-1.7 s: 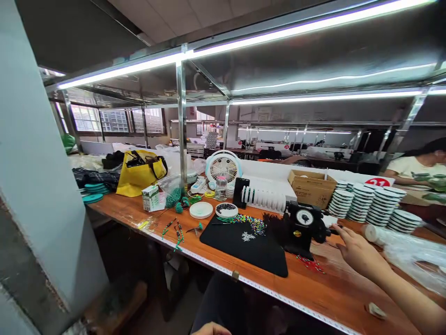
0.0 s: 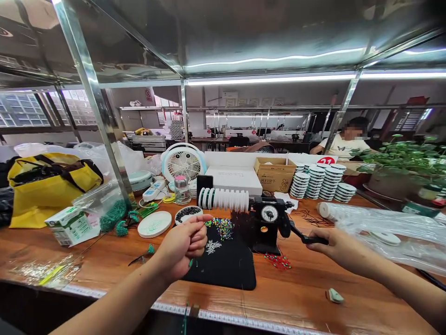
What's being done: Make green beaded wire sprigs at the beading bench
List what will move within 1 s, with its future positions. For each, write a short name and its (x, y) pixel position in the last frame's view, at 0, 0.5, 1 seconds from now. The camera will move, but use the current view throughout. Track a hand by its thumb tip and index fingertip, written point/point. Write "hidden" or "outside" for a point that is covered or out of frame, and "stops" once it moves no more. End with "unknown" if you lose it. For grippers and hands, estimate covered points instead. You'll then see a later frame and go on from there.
thin wire with green beads: (186, 307) (197, 268) (200, 261)
black winder crank handle: (309, 239) (306, 235) (312, 230)
left hand: (206, 223)/(210, 218) (209, 211)/(215, 204) (205, 218)/(209, 218)
right hand: (309, 244)/(308, 246) (311, 231)/(306, 222) (225, 210)/(220, 188)

